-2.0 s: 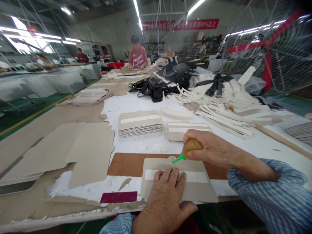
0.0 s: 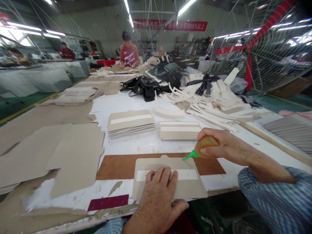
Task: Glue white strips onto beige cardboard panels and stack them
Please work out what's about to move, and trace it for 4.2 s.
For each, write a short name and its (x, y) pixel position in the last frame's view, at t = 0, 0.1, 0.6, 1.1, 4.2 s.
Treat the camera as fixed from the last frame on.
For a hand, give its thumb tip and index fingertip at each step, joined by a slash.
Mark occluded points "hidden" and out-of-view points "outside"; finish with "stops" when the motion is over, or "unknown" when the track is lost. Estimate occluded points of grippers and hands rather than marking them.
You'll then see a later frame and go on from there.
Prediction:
amber glue bottle with green nozzle: (206, 147) (207, 147) (198, 147) (184, 148) (257, 143)
left hand: (191, 205)/(178, 175) (190, 204)/(178, 174) (190, 204)/(179, 175) (191, 204)/(178, 175) (154, 189)/(149, 185)
right hand: (199, 151)/(201, 145) (200, 150)/(201, 145) (193, 151)/(193, 145) (180, 152)/(180, 146) (198, 186)/(201, 194)

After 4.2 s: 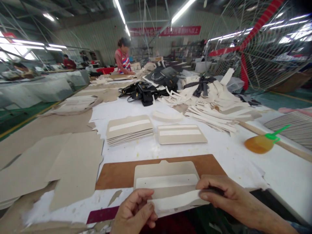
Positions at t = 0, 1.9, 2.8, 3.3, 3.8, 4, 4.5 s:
white strip: (176, 202) (167, 170) (166, 170) (164, 169) (164, 170) (164, 169) (166, 168)
left hand: (153, 198)/(149, 193) (136, 173)/(136, 166) (138, 171)/(142, 172) (138, 169)/(140, 172) (138, 169)/(140, 172) (137, 169)/(140, 172) (161, 187)/(155, 172)

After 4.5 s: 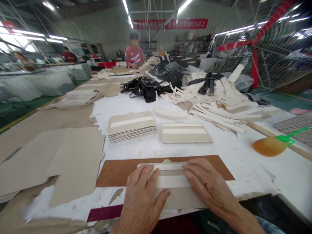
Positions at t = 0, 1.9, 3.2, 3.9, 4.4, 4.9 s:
beige cardboard panel with tab: (172, 184) (180, 175) (184, 133) (187, 133) stops
white strip: (168, 167) (183, 153) (184, 125) (187, 126) stops
right hand: (189, 171)/(183, 169) (214, 169)/(212, 155) (206, 130)/(203, 128) (150, 123)/(153, 123) (150, 119)/(152, 118) (150, 119)/(153, 111)

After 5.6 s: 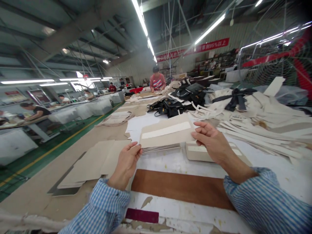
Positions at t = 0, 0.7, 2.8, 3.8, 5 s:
amber glue bottle with green nozzle: outside outside (282, 184) (194, 177) (189, 172)
beige cardboard panel with tab: (167, 132) (208, 208) (205, 205) stops
left hand: (139, 141)/(137, 141) (170, 221)/(170, 209) outside/(209, 210) outside/(215, 209) outside/(214, 209)
right hand: (191, 132)/(194, 124) (255, 229)/(248, 228) (289, 172)/(266, 165) (190, 180)/(188, 170) (187, 175)/(184, 169)

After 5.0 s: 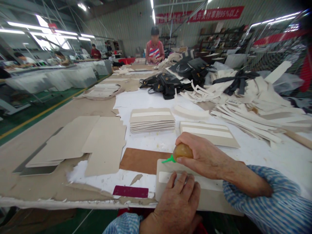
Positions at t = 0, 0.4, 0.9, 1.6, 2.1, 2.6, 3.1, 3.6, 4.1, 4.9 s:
amber glue bottle with green nozzle: (182, 153) (189, 153) (178, 152) (190, 152) (194, 151) (209, 152) (228, 156) (257, 162) (258, 162) (224, 156)
left hand: (206, 219)/(200, 184) (206, 218)/(199, 185) (206, 217)/(199, 184) (206, 216)/(198, 184) (206, 217)/(199, 185) (202, 215)/(198, 185) (193, 209)/(197, 184) stops
right hand: (180, 157)/(178, 151) (186, 156)/(185, 150) (178, 155)/(176, 148) (189, 156)/(186, 149) (193, 156)/(191, 149) (206, 156)/(205, 150) (223, 159)/(224, 154) (246, 162)/(252, 162) (247, 161)/(251, 158) (219, 158)/(221, 152)

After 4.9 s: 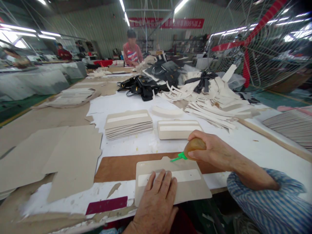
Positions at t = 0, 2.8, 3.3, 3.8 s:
amber glue bottle with green nozzle: (194, 149) (259, 137) stops
white strip: hidden hidden (215, 117) (185, 138)

